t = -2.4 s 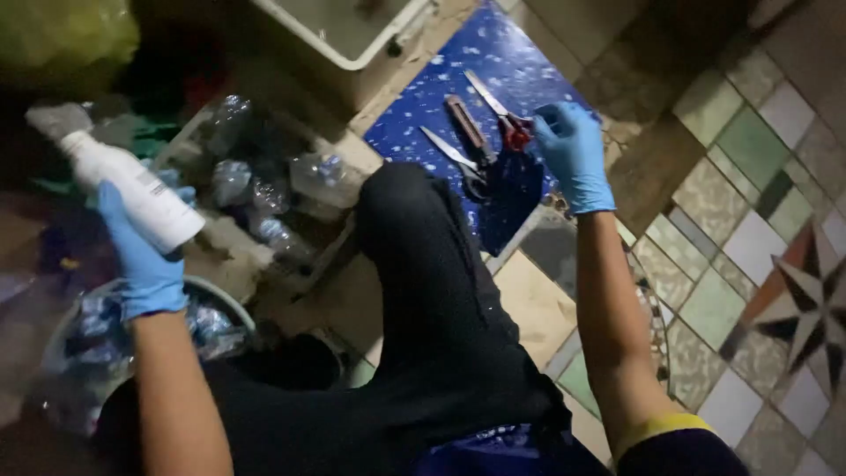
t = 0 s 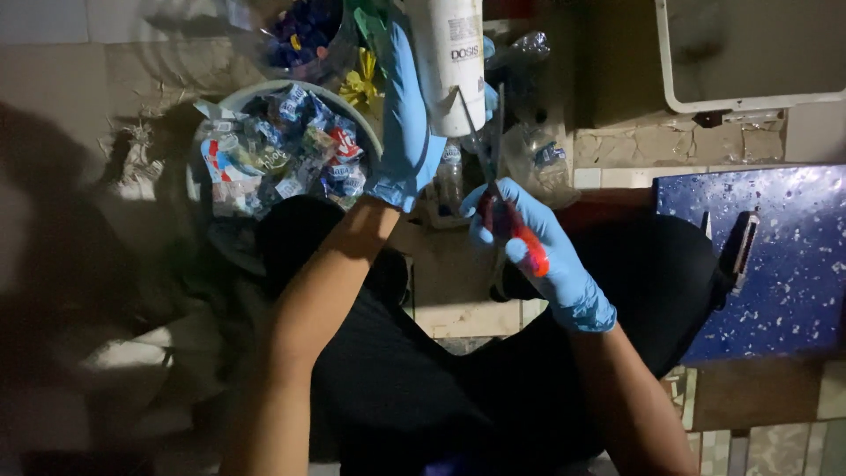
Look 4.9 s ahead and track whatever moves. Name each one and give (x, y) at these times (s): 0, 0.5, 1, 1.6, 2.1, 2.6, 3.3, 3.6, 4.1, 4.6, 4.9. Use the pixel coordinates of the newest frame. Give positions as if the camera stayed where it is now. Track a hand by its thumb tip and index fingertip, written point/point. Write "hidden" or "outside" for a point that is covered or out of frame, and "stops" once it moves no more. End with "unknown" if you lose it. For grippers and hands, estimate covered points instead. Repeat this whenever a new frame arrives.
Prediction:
white plastic bottle: (449, 53) (430, 47) (444, 57) (444, 62) (455, 66) (482, 61) (481, 65) (470, 64) (447, 43) (439, 42) (457, 61)
red-handled scissors: (494, 192) (488, 199) (490, 196) (593, 176) (733, 252) (788, 283) (801, 286) stops
brown utility knife: (744, 249) (744, 249) (744, 249) (744, 249) (744, 249) (744, 249) (821, 243) outside (529, 112) (514, 113) (552, 124)
left hand: (444, 81)/(485, 79) (379, 46)/outside (432, 54)/(453, 32) (418, 57)/(430, 26) (425, 66)/(444, 68) (463, 68)/(468, 62) (475, 59)/(489, 50) (452, 51)/(482, 59) (440, 34)/(443, 31) (419, 73)/(427, 43) (396, 74)/(425, 43)
right hand: (506, 243)/(469, 212) (504, 248)/(465, 222) (508, 259)/(469, 222) (599, 254)/(554, 190) (813, 211)/(806, 229) (778, 289)/(784, 307) (796, 262)/(780, 255) outside (511, 189)/(490, 162) (526, 154)/(501, 166) (522, 171)/(514, 160)

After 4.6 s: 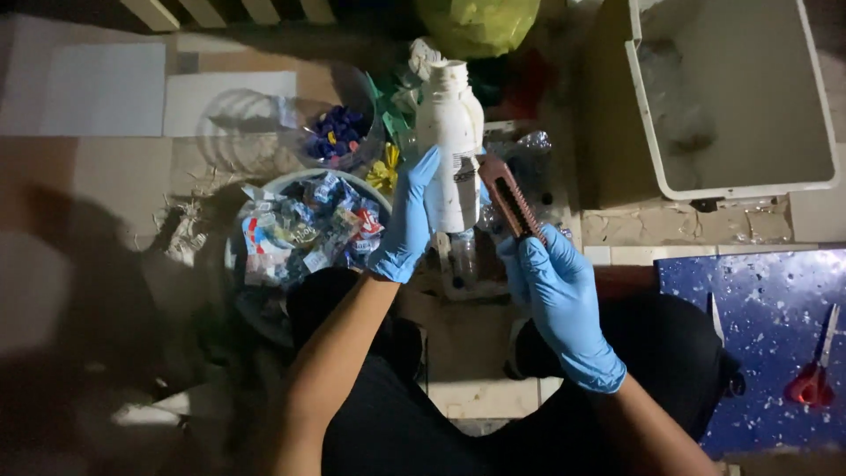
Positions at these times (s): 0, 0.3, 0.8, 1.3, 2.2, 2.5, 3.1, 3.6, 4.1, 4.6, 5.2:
white plastic bottle: (451, 145) (467, 158) (471, 155) (486, 165) (503, 178) (502, 178) (499, 177) (487, 175) (468, 174) (459, 173) (454, 179)
brown utility knife: (513, 205) (546, 214) (509, 230) (550, 234) (552, 230) (550, 231) (541, 232) (522, 236) (507, 242) (498, 244) (494, 249)
left hand: (433, 169)/(441, 146) (415, 168)/(439, 144) (419, 168)/(435, 141) (464, 169)/(465, 133) (490, 190)/(484, 148) (493, 190)/(484, 148) (490, 182)/(484, 147) (476, 177)/(469, 141) (452, 165)/(453, 136) (429, 157)/(431, 132) (417, 160)/(428, 128)
right hand: (524, 239)/(503, 248) (522, 253)/(514, 244) (520, 260)/(525, 241) (537, 252)/(534, 239) (549, 243)/(540, 238) (545, 244)/(544, 218) (533, 248)/(537, 231) (519, 250)/(522, 255) (507, 254)/(508, 260) (500, 260)/(499, 250) (497, 261)/(500, 263)

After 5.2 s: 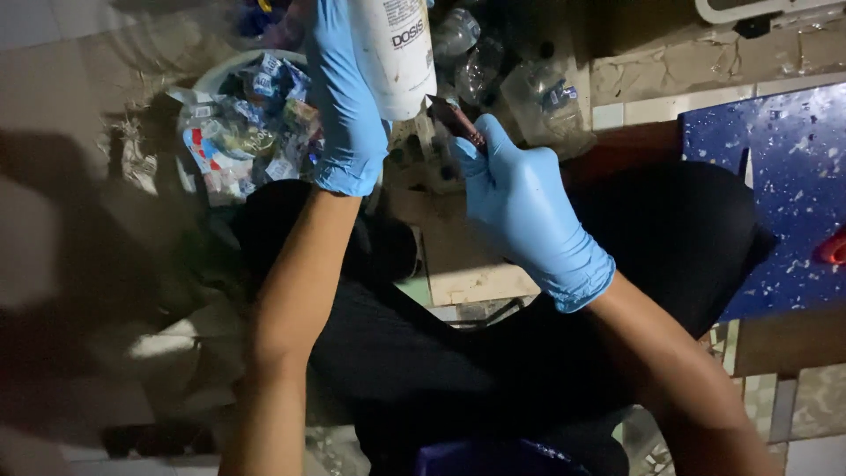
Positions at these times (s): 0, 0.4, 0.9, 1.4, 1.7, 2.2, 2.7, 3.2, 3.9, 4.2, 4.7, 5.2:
white plastic bottle: (394, 29) (390, 19) (377, 14) (379, 13) (380, 11) (383, 7) (395, 7) (413, 10) outside outside (452, 106) outside
brown utility knife: (463, 128) (455, 119) (460, 121) (458, 126) (459, 125) (458, 125) (458, 121) (460, 123) (495, 80) (499, 80) (553, 38) (645, 31)
left hand: (328, 4)/outside (332, 14)/outside (328, 17)/outside (344, 21)/outside (320, 3)/outside (334, 11)/outside (327, 7)/outside (339, 2)/outside (376, 4)/outside (362, 8)/outside (451, 85)/(462, 87) (402, 40)/(433, 9)
right hand: (465, 145)/(471, 147) (471, 136)/(471, 139) (456, 134)/(467, 119) (450, 137)/(464, 106) (451, 136)/(466, 103) (449, 135)/(467, 101) (453, 130)/(471, 95) (460, 126)/(468, 92) (505, 105)/(512, 91) (492, 120)/(493, 125) (503, 76)/(514, 47) (573, 26)/(574, 21)

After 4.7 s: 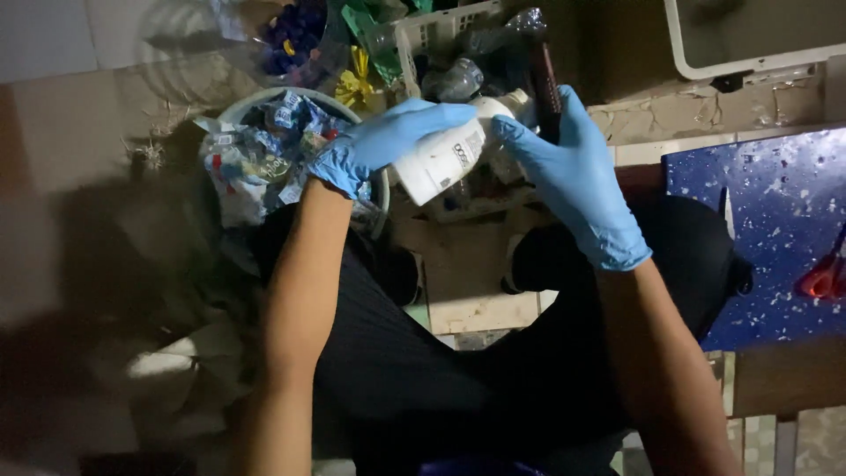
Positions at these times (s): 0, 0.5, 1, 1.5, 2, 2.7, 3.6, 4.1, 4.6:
white plastic bottle: (459, 143) (530, 48) (433, 74) (458, 103) (456, 87) (437, 88) (421, 84) (404, 81) (383, 65)
brown utility knife: (546, 90) (622, 87) (518, 103) (525, 109) (524, 111) (502, 124) (480, 140) (464, 146) (453, 144)
left hand: (458, 125)/(467, 128) (414, 87)/(443, 62) (433, 98)/(436, 56) (475, 108)/(455, 55) (461, 89)/(449, 39) (447, 84)/(434, 39) (421, 73)/(406, 25) (386, 64)/(367, 24) (350, 46)/(352, 20)
right hand: (504, 119)/(513, 96) (562, 82)/(563, 78) (521, 126)/(503, 128) (529, 124)/(523, 130) (523, 128)/(527, 147) (503, 144)/(507, 155) (483, 157)/(484, 150) (472, 163)/(475, 165) (463, 169)/(468, 150)

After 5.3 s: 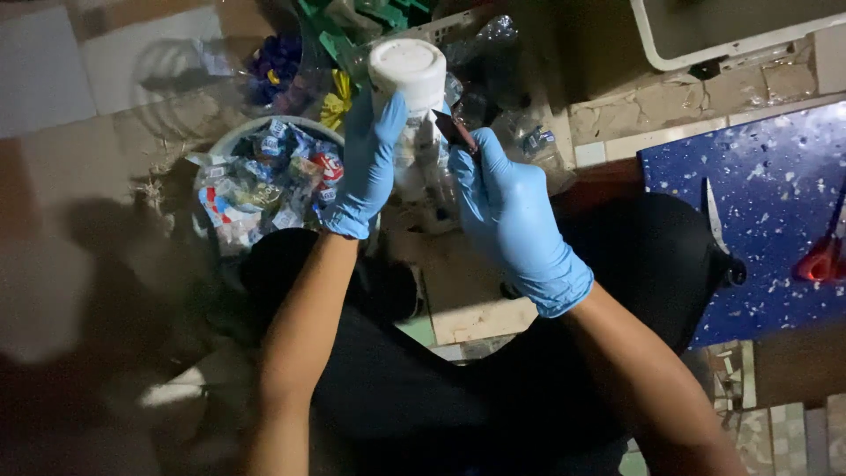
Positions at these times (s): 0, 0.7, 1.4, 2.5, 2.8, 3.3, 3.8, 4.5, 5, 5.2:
white plastic bottle: (410, 108) (414, 108) (412, 113) (382, 109) (379, 108) (353, 98) (385, 105) (375, 118) (371, 135) (383, 130)
brown utility knife: (461, 136) (466, 128) (467, 132) (438, 160) (436, 158) (437, 157) (441, 158) (434, 170) (441, 162) (441, 167)
left hand: (396, 96)/(398, 63) (413, 107)/(403, 60) (412, 107)/(399, 63) (374, 95)/(345, 53) (360, 96)/(348, 68) (323, 87)/(331, 68) (368, 130)/(350, 100) (372, 151)/(351, 128) (380, 177)/(367, 169) (396, 163)/(385, 152)
right hand: (463, 161)/(467, 146) (469, 167)/(467, 140) (467, 160)/(462, 138) (442, 176)/(443, 166) (439, 179)/(439, 170) (437, 176)/(444, 173) (442, 179)/(457, 144) (440, 187)/(445, 160) (441, 189)/(449, 170) (450, 184)/(457, 171)

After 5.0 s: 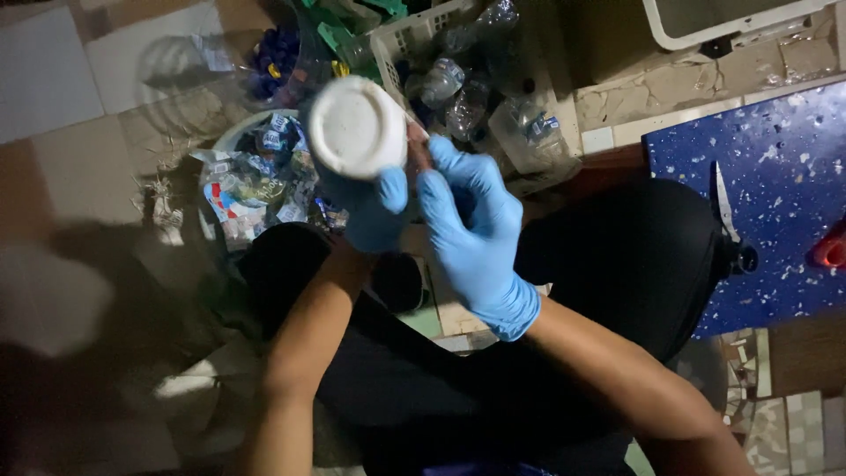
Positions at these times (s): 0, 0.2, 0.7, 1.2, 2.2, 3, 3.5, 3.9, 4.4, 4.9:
white plastic bottle: (369, 130) (378, 124) (373, 124) (368, 130) (361, 127) (367, 128) (378, 134) (382, 128) (399, 105) (421, 120)
brown utility knife: (422, 156) (422, 161) (403, 177) (401, 180) (395, 171) (395, 165) (398, 167) (650, 90) (833, 203) (818, 228)
left hand: (379, 172)/(365, 164) (394, 157)/(382, 146) (375, 169)/(360, 159) (380, 160)/(366, 151) (373, 156)/(338, 148) (351, 214)/(324, 203) (356, 157)/(334, 141) (352, 145)/(333, 129) (372, 84)/(381, 65) (414, 86)/(417, 71)
right hand: (422, 183)/(430, 164) (431, 178)/(438, 164) (414, 194)/(418, 177) (415, 197)/(416, 180) (406, 190)/(406, 173) (403, 184)/(402, 172) (410, 187)/(409, 174) (690, 115)/(662, 94) (813, 230)/(836, 182) (816, 236)/(841, 209)

